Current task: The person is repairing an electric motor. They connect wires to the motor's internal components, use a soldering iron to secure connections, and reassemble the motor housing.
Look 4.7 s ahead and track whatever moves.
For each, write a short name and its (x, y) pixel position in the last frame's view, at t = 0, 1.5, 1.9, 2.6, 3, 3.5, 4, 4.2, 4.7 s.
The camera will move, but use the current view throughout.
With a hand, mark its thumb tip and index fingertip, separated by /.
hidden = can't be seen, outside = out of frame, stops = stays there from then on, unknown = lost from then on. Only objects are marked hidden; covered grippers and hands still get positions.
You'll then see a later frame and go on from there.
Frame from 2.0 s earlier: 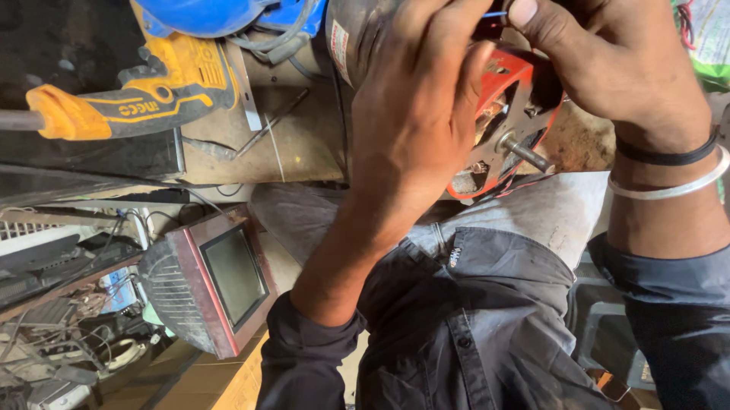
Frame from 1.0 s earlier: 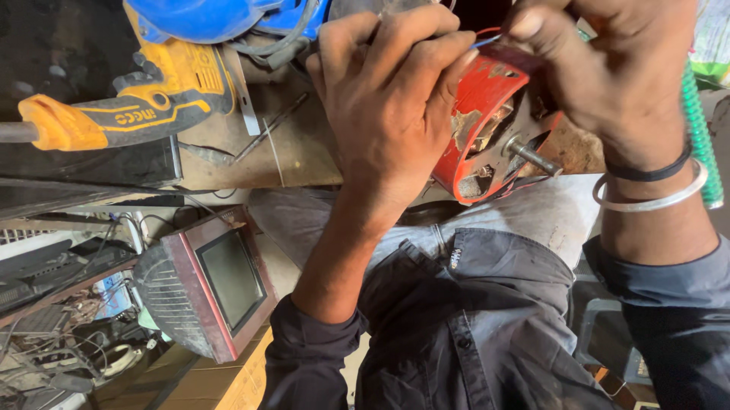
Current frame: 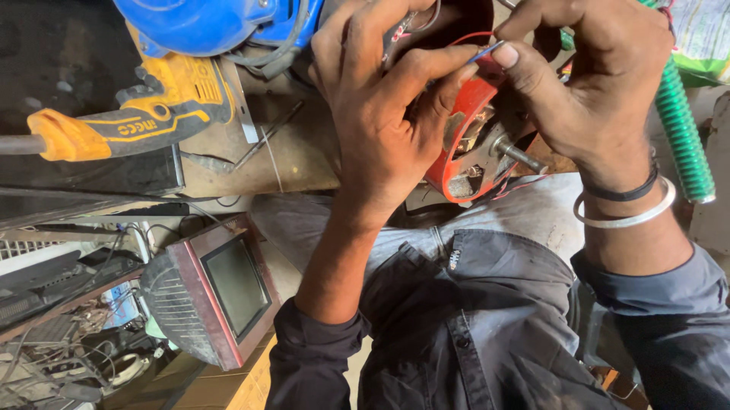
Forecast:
red electric motor: (479, 132) (492, 120) (484, 218) (436, 238) stops
wire stripper with yellow-red handles: hidden (574, 119) (584, 155) (543, 110) (565, 72) (532, 71) (517, 77) (515, 82) (379, 112)
thin blue wire: (485, 51) hidden (449, 81) (452, 87) (457, 86) (456, 86) (456, 86) (452, 85) hidden
left hand: (470, 64)/(467, 46) (430, 84)/(427, 59) (443, 100)/(433, 78) (444, 99)/(436, 77) (451, 102)/(441, 82) (453, 104)/(448, 85) (451, 107)/(445, 83) (450, 104)/(442, 81) (345, 142)/(332, 140)
right hand: (498, 43)/(510, 40) (582, 153)/(570, 74) (580, 189)/(588, 109) (550, 122)/(523, 23) (549, 94)/outside (526, 80)/outside (514, 84)/(498, 1) (513, 94)/(501, 12) (417, 136)/(362, 75)

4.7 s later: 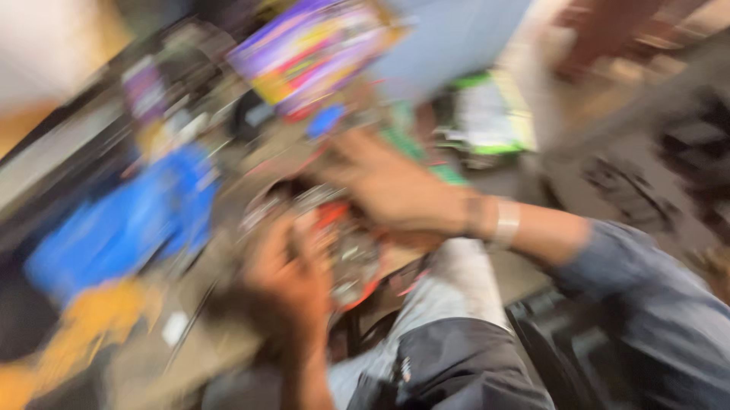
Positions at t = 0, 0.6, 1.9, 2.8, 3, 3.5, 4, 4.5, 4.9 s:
wire stripper with yellow-red handles: (325, 194) (257, 208) (396, 136) (393, 138) (393, 138) (399, 140) (407, 144) (408, 129) (401, 136)
left hand: (304, 219)/(295, 221) (234, 246)/(228, 246) (366, 162)/(357, 153) (361, 162)/(352, 153) (361, 162)/(352, 152) (360, 161)/(352, 154) (358, 161)/(351, 152) (354, 163)/(347, 151) (352, 164)/(345, 153)
right hand: (357, 206)/(309, 171) (290, 209)/(239, 177) (411, 143)/(383, 101) (403, 143)/(374, 98) (408, 145)/(387, 104) (412, 143)/(404, 113) (419, 162)/(391, 132) (433, 140)/(415, 136) (429, 147)/(405, 123)

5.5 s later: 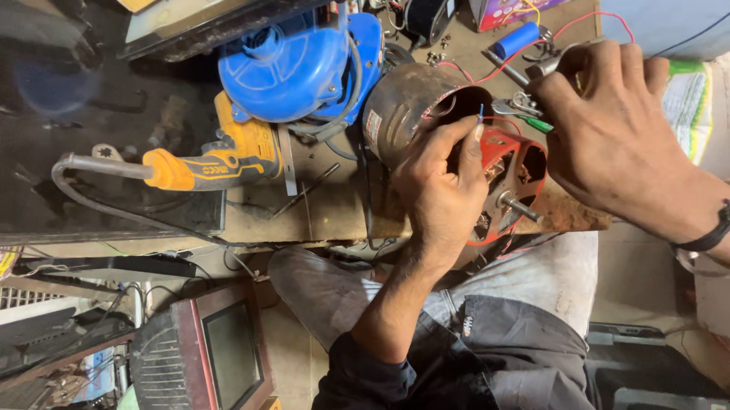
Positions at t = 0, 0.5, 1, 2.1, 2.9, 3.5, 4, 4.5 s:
wire stripper with yellow-red handles: (532, 107) (518, 117) (514, 117) hidden hidden (583, 171) stops
thin blue wire: (480, 114) (480, 116) (477, 115) (470, 128) (475, 123) (475, 125) (472, 124) hidden
left hand: (477, 132)/(473, 117) (476, 132)/(473, 120) (473, 131)/(470, 116) (464, 134)/(462, 119) (466, 135)/(463, 119) (462, 134)/(459, 119) (468, 134)/(460, 119) (470, 137)/(458, 133)
right hand: (559, 129)/(544, 86) (535, 139)/(528, 100) (530, 145)/(507, 82) (564, 102)/(570, 55) (509, 136)/(509, 108) (498, 116)/(517, 92) (591, 132)/(600, 127) (567, 147)/(555, 123)

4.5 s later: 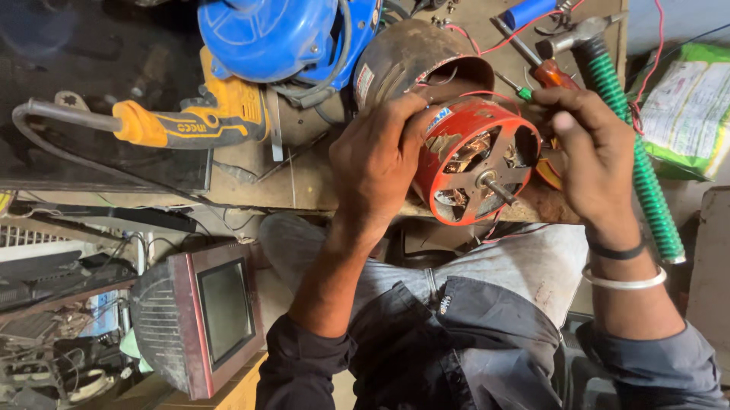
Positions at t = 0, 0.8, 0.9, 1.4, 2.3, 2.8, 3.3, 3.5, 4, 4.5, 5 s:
red electric motor: (474, 159) (458, 179) (458, 180) (452, 182) (462, 176) (462, 176) (455, 174) (455, 174) (449, 177) stops
left hand: (432, 108)/(417, 101) (419, 121)/(434, 106) (421, 119)/(434, 100) (416, 101)/(415, 71) (415, 147)/(412, 106) (436, 94)/(440, 69) (440, 89)/(439, 80) (415, 103)/(404, 96) (405, 98)/(398, 89) (411, 102)/(398, 90) (405, 108)/(398, 106)
right hand: (543, 127)/(535, 99) (464, 212)/(483, 160) (463, 217)/(481, 167) (468, 210)/(484, 159) (476, 206)/(501, 149) (475, 206)/(502, 150) (469, 202)/(494, 147) (470, 202)/(494, 147) (467, 205)/(492, 150) (464, 208)/(487, 155) (465, 208)/(489, 157)

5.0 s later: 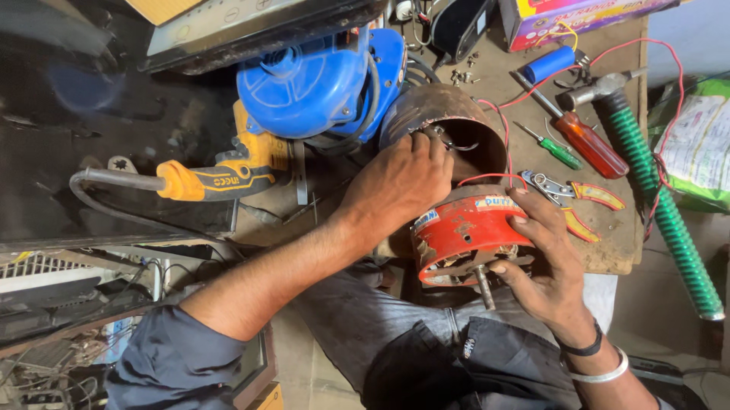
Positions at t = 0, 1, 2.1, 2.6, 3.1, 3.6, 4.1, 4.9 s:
red electric motor: (470, 236) (469, 242) (490, 247) (530, 278) stops
thin blue wire: hidden hidden (511, 160) (549, 181) (588, 202) (588, 206) stops
left hand: (430, 166)/(423, 162) (434, 170)/(429, 157) (496, 190)/(493, 174) (521, 194)/(525, 189) (526, 212)/(537, 203) (550, 221)/(575, 189) (555, 219)/(568, 190) (550, 214)/(563, 188)
right hand: (490, 267)/(515, 220) (518, 190)/(515, 170) (534, 185)/(545, 166) (552, 180)/(581, 153) (577, 207)/(607, 184) (595, 208)/(588, 204) (594, 223)/(610, 207) (582, 221)/(601, 206)

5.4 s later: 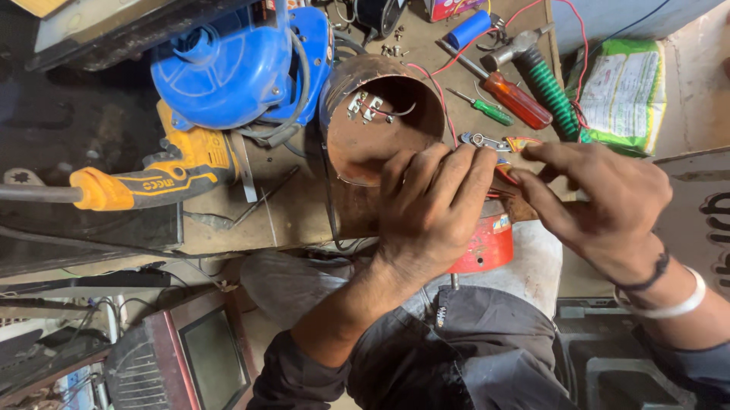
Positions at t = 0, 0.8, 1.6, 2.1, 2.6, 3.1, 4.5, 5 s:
red electric motor: (477, 237) (477, 237) (477, 237) (477, 237) (438, 230) (424, 217) (422, 187) (426, 187)
thin blue wire: (502, 163) (498, 159) (500, 155) (489, 159) (394, 118) hidden (367, 110) hidden
left hand: (480, 175)/(484, 146) (475, 176)/(482, 144) (475, 174)/(485, 143) (466, 172)/(476, 141) (400, 130)/(395, 111) (378, 121)/(375, 101) (367, 140)/(359, 141) (365, 138)/(357, 126)
right hand: (510, 172)/(529, 158) (505, 165)/(528, 157) (510, 156)/(524, 151) (528, 172)/(518, 169) (466, 254)/(465, 221) (449, 243)/(453, 199) (438, 214)/(456, 158) (441, 217)/(459, 161)

